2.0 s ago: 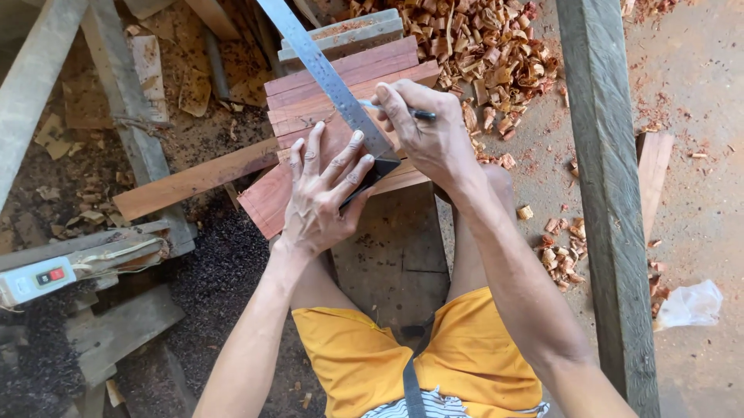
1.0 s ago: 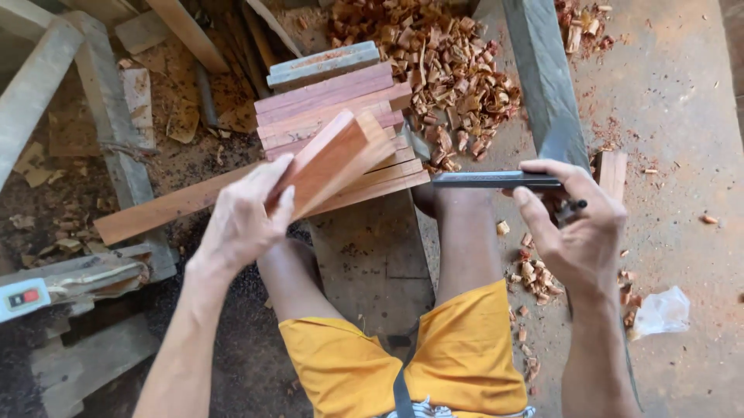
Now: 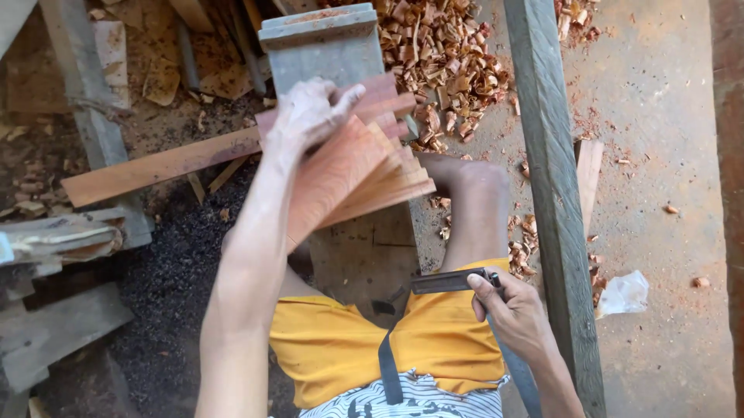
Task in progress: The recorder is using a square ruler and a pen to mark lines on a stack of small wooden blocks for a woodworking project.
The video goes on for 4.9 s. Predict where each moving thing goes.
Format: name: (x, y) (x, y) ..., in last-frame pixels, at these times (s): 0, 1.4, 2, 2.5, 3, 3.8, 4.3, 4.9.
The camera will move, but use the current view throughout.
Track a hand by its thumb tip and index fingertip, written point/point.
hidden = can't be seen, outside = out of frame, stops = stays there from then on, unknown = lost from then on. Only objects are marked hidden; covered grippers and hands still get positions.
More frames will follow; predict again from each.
metal try square with black handle: (477, 284) (392, 231) (390, 224) (386, 223) (389, 225) (394, 244) (420, 208) (434, 227)
pen with black cap: (494, 281) (465, 290) (453, 240) (433, 234) (433, 235) (511, 297) (488, 295) (503, 329)
reddish wooden block: (325, 183) (342, 239) (335, 235) (330, 236) (333, 238) (343, 265) (374, 289) (348, 293)
orange-brown wooden block: (370, 168) (341, 244) stops
stack of wooden blocks: (349, 145) (357, 198) stops
left hand: (359, 89)/(330, 115) (344, 235)/(329, 216) (358, 237)/(344, 215) (354, 237)/(341, 217) (356, 237)/(344, 217) (350, 243)/(338, 224) (386, 289)/(335, 243) (345, 303)/(329, 277)
right hand: (473, 279)/(473, 298) (447, 285)/(450, 281) (435, 231)/(435, 216) (410, 230)/(408, 213) (411, 232)/(407, 214) (485, 269)/(476, 262) (463, 293)/(471, 287) (470, 318)/(475, 317)

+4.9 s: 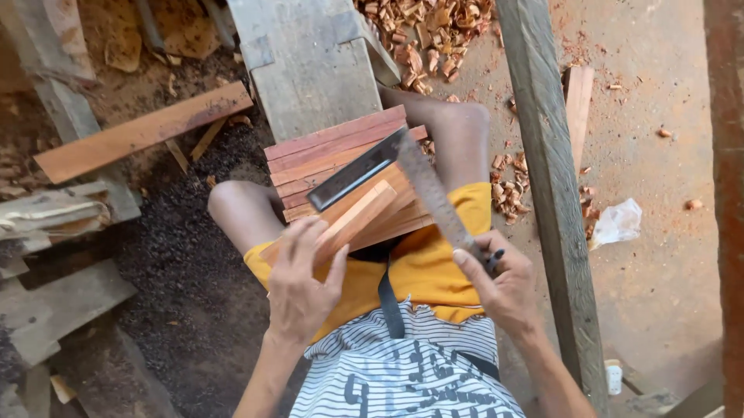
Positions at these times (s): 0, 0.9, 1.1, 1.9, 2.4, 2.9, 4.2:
metal try square with black handle: (418, 172) (375, 196) (373, 192) (372, 192) (378, 193) (549, 212) (508, 214)
pen with black cap: (493, 260) (454, 204) (438, 208) (416, 196) (442, 254) (560, 280) (553, 289)
reddish wooden block: (339, 230) (324, 200) (323, 194) (323, 193) (345, 203) hidden hidden
orange-brown wooden block: (335, 214) (335, 214) (335, 214) (335, 214) (335, 214) hidden (348, 201)
left hand: (339, 249)/(321, 223) (332, 215)/(321, 193) (332, 213)/(321, 188) (331, 212)/(322, 188) (337, 227)/(303, 184) unknown
right hand: (461, 254)/(466, 254) (465, 192)/(440, 187) (415, 196)/(418, 184) (391, 192)/(389, 178) (421, 238)/(422, 250) (540, 262)/(536, 268) (522, 262)/(519, 277)

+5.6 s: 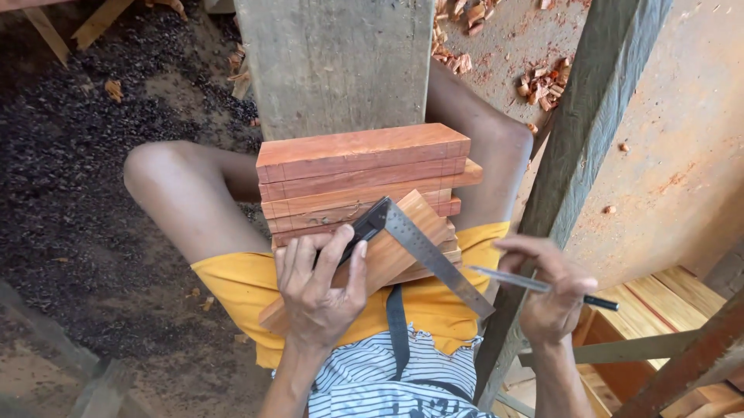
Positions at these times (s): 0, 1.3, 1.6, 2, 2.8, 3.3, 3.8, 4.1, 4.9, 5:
metal try square with black handle: (413, 239) (405, 240) (403, 240) (404, 240) (405, 244) (426, 289) (642, 359) (582, 341) (410, 289) (406, 273)
pen with black cap: (541, 287) (463, 264) (461, 263) (463, 262) (475, 289) (534, 371) outside outside (498, 347) (463, 331)
orange-brown wooden block: (363, 258) (384, 246) (382, 247) (381, 246) (380, 251) (383, 266) (360, 253) (365, 245) (361, 261) (362, 252)
left hand: (360, 247)/(347, 227) (355, 254)/(344, 231) (354, 254)/(342, 231) (354, 254)/(343, 230) (355, 254)/(346, 234) (375, 322)/(349, 301) (374, 319)/(359, 273) (355, 313)/(349, 281) (327, 319)/(330, 288) (317, 289)/(321, 260)
right hand: (592, 289)/(508, 247) (437, 251)/(437, 240) (435, 250)/(434, 237) (436, 249)/(433, 235) (442, 267)/(440, 250) (519, 348)/(487, 318) outside/(586, 389) outside/(545, 395) (469, 333)/(474, 315) (451, 318)/(448, 307)

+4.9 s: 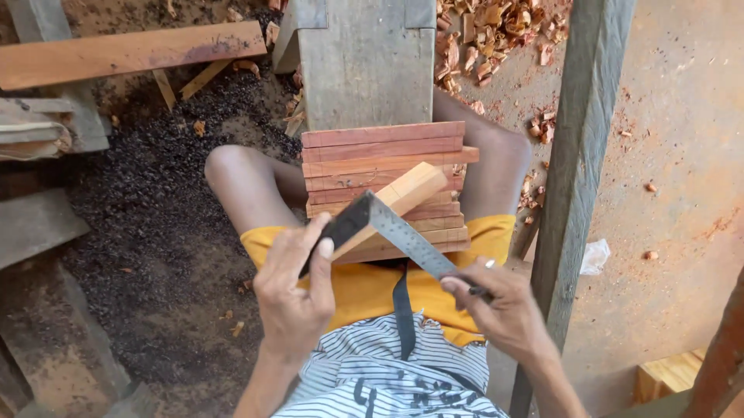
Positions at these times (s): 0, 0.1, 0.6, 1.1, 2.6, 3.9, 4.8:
metal try square with black handle: (398, 232) (397, 227) (404, 228) (401, 223) (377, 183) stops
pen with black cap: (477, 291) (451, 290) (461, 224) (459, 240) (518, 252) (511, 254) (423, 174)
orange-brown wooden block: (363, 221) (364, 216) (366, 217) (363, 214) (336, 186) (338, 184) (330, 190)
left hand: (332, 244)/(335, 216) (327, 226)/(330, 199) (365, 226)/(353, 200) (365, 226)/(357, 198) (329, 167)/(320, 141) (332, 159)/(331, 132) (328, 163)/(327, 135)
right hand: (451, 280)/(456, 267) (440, 278)/(439, 271) (492, 223)/(454, 199) (438, 225)/(441, 206) (505, 234)/(488, 213) (493, 227)/(480, 212) (405, 162)/(404, 151)

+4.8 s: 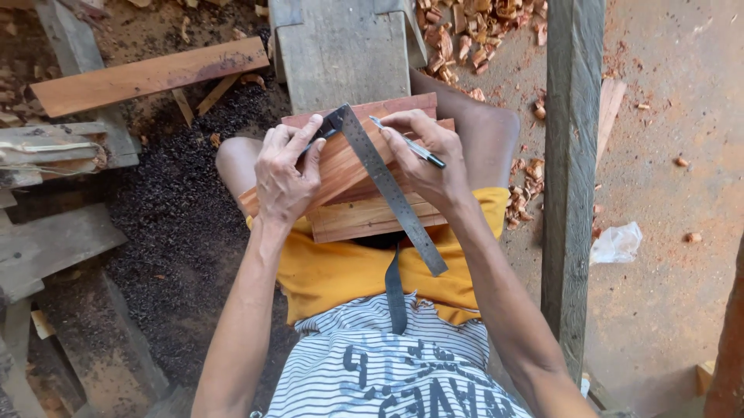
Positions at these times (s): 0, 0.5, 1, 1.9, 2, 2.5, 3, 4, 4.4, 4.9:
metal try square with black handle: (372, 160) (373, 162) (565, 151) (541, 208) (543, 206) (504, 208) (475, 216) (379, 130) (376, 125) (373, 118)
pen with black cap: (408, 142) (426, 180) (541, 231) (555, 276) (556, 277) (526, 281) (487, 287) (426, 251) (418, 238) (418, 233)
orange-brown wooden block: (325, 170) (327, 166) (300, 217) (336, 217) (348, 218) (349, 204) (349, 204) (346, 183) (348, 179) (351, 177)
left hand: (321, 142)/(316, 115) (322, 142)/(318, 115) (400, 159)/(398, 117) (303, 231)/(310, 216) (307, 237)/(322, 222) (438, 292)/(433, 245) (380, 249)/(370, 205) (393, 218)/(383, 158) (378, 206)/(396, 174) (378, 204)/(397, 172)
right hand: (389, 132)/(387, 121) (398, 170)/(398, 163) (522, 195)/(479, 160) (539, 248)/(542, 257) (540, 248)/(540, 253) (480, 252)/(478, 234) (443, 265)/(459, 247) (403, 196)/(397, 191) (400, 181)/(394, 181) (397, 180)/(391, 177)

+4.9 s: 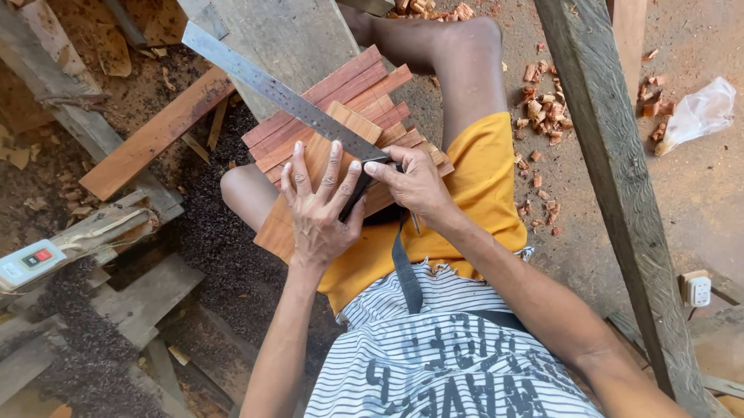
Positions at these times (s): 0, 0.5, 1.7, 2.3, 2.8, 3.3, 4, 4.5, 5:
metal try square with black handle: (320, 120) (320, 120) (313, 119) (312, 117) (422, 158) (487, 117) (418, 199) (373, 187) (375, 184)
pen with black cap: (412, 209) (412, 210) (359, 103) (416, 153) (478, 198) (557, 176) (494, 224) (451, 202) (480, 168)
orange-brown wooden block: (317, 183) (318, 184) (313, 189) (310, 190) (293, 211) (304, 240) (295, 230) (306, 217) (309, 210)
left hand: (361, 196)/(360, 160) (361, 198)/(360, 161) (360, 201)/(357, 168) (361, 201)/(356, 168) (407, 230)/(392, 198) (330, 220)/(315, 199) (362, 247)/(366, 218) (315, 191)/(297, 170) (325, 189)/(301, 165)
right hand: (369, 166)/(365, 166) (369, 167)/(364, 165) (382, 119)/(370, 94) (405, 153)/(404, 147) (451, 195)/(454, 176) (519, 180)/(523, 178) (451, 232)/(461, 200) (429, 208)/(432, 200) (493, 139)/(453, 151)

